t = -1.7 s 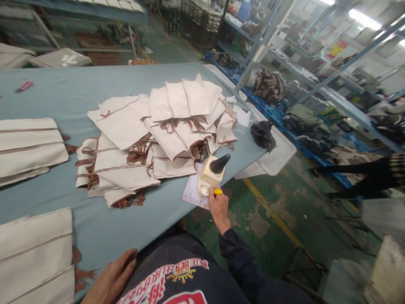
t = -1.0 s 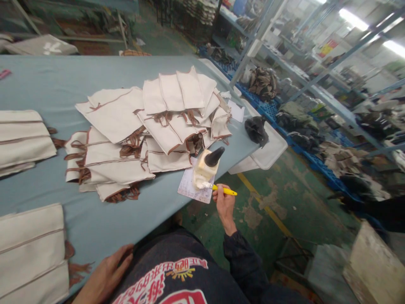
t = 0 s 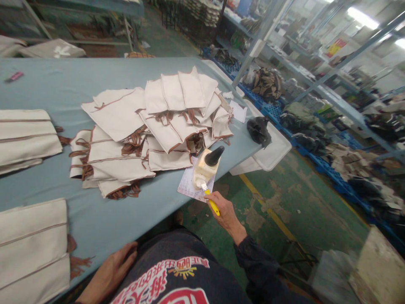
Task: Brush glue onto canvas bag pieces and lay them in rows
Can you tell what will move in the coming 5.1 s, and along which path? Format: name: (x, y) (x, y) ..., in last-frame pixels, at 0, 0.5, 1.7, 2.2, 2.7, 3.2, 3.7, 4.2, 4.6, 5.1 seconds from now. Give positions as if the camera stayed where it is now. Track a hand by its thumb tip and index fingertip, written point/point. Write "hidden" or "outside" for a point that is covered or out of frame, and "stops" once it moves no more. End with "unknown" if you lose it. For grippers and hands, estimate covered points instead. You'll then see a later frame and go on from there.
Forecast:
yellow-handled glue brush: (211, 200) (211, 200) hidden hidden (214, 203) (178, 198) (173, 194) (153, 247) (198, 216) (251, 222)
cream canvas bag piece with brown trim: (80, 154) (80, 154) (80, 154) (78, 155) (53, 147) (25, 204) (42, 243) (67, 267) (134, 239) (164, 248)
left hand: (135, 252)/(141, 249) (135, 252)/(140, 249) (90, 192)/(92, 190) (79, 164)/(79, 164) (32, 144)/(39, 141) outside outside/(19, 244) (63, 273)/(99, 246) (38, 286)/(47, 242) outside/(56, 303)

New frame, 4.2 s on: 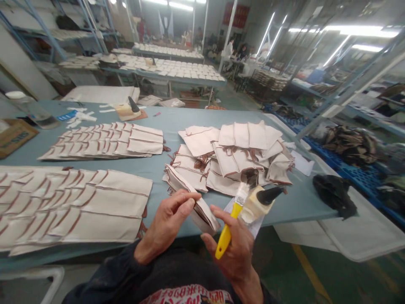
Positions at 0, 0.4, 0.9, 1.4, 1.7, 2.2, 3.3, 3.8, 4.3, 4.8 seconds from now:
yellow-handled glue brush: (233, 218) (269, 214) (320, 251) (297, 240) (279, 235) (271, 232) (220, 273) (224, 283) (224, 246) (225, 237)
cream canvas bag piece with brown trim: (192, 201) (221, 207) (238, 224) (235, 232) (222, 237) (184, 214) (183, 207) (185, 206) (190, 205) (195, 204)
left hand: (194, 201)/(202, 201) (183, 201)/(184, 186) (180, 212)/(190, 212) (186, 222)/(191, 222) (179, 230)/(188, 235) (172, 232)/(169, 252) (172, 230)/(176, 244) (170, 230)/(174, 246) (176, 229)/(176, 245) (178, 226)/(180, 242)
right hand: (202, 229)/(213, 212) (254, 209)/(253, 211) (300, 231)/(292, 226) (291, 241)/(281, 239) (273, 237)/(264, 233) (255, 237)/(249, 228) (228, 291)/(207, 280) (229, 281)/(211, 277) (230, 239)/(211, 249) (232, 223)/(215, 237)

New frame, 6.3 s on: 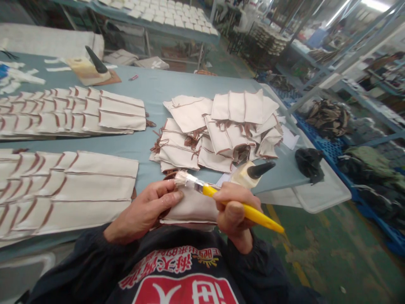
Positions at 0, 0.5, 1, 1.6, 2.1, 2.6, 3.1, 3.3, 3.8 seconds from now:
yellow-handled glue brush: (227, 201) (217, 176) (231, 180) (255, 191) (264, 193) (259, 192) (268, 196) (269, 196) (267, 185)
cream canvas bag piece with brown trim: (195, 203) (191, 197) (195, 198) (202, 211) (205, 213) (200, 217) (206, 219) (207, 218) (211, 206)
left hand: (190, 198)/(194, 198) (185, 195)/(192, 188) (174, 178)/(174, 181) (170, 181)/(166, 203) (174, 201)/(178, 202) (164, 195)/(162, 224) (145, 203)/(176, 215) (164, 198)/(179, 210) (182, 212)/(191, 213)
right hand: (242, 208)/(218, 204) (213, 176)/(204, 173) (229, 179)/(220, 174) (265, 185)/(247, 181) (274, 188)/(256, 180) (268, 189)/(250, 182) (282, 195)/(259, 185) (285, 193)/(262, 184) (279, 180)/(260, 175)

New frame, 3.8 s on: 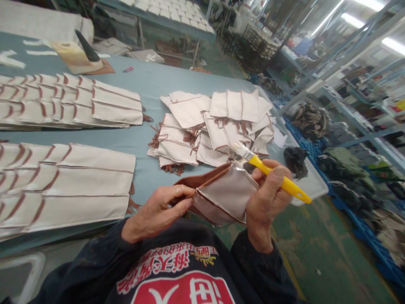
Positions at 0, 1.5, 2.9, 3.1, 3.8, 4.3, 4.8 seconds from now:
yellow-handled glue brush: (270, 172) (240, 203) hidden (240, 202) (221, 174) (227, 163) (234, 199)
cream canvas bag piece with brown trim: (218, 193) (187, 185) (194, 207) (194, 210) (189, 196) (191, 190) (177, 209)
left hand: (190, 201)/(197, 202) (181, 196)/(190, 202) (191, 192)/(196, 189) (191, 193)/(196, 188) (174, 177)/(187, 181) (175, 200)/(179, 211) (167, 206)/(176, 212)
right hand: (281, 166)/(262, 165) (241, 190)/(223, 201) unknown

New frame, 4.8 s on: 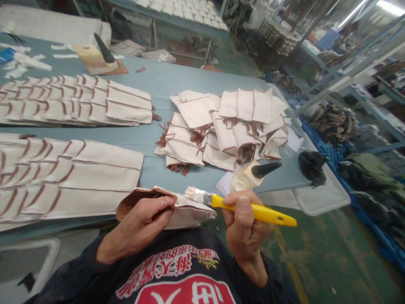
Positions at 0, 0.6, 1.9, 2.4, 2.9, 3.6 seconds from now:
yellow-handled glue brush: (238, 207) (221, 221) (234, 194) (243, 200) (210, 183) (235, 174)
cream canvas bag piece with brown trim: (178, 210) (173, 195) (195, 211) (196, 215) (187, 211) (189, 203)
left hand: (169, 207)/(177, 213) (168, 210)/(172, 221) (186, 195)/(187, 201) (184, 196)/(188, 200) (188, 196)/(184, 202) (174, 205)/(171, 219)
right hand: (240, 198)/(223, 207) (225, 208)/(209, 219) (233, 191)/(222, 194) (237, 193)/(223, 198) (211, 185)/(204, 179) (234, 173)/(222, 171)

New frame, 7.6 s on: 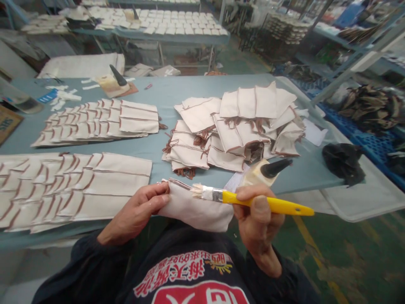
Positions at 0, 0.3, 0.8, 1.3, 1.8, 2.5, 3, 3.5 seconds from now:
yellow-handled glue brush: (249, 201) (224, 190) (231, 184) (247, 187) (260, 190) (228, 182) (206, 172) (224, 177)
cream canvas bag piece with brown trim: (194, 208) (203, 216) (206, 213) (197, 203) (149, 173) (119, 139) (124, 188) (124, 185)
left hand: (174, 198)/(175, 203) (185, 205)/(190, 201) (186, 204)/(184, 210) (175, 201)/(175, 207) (124, 166)/(127, 170) (92, 134)/(100, 137) (90, 206)/(105, 199) (100, 187)/(103, 178)
right hand: (258, 196)/(238, 201) (221, 189)/(210, 190) (234, 185)/(221, 187) unknown

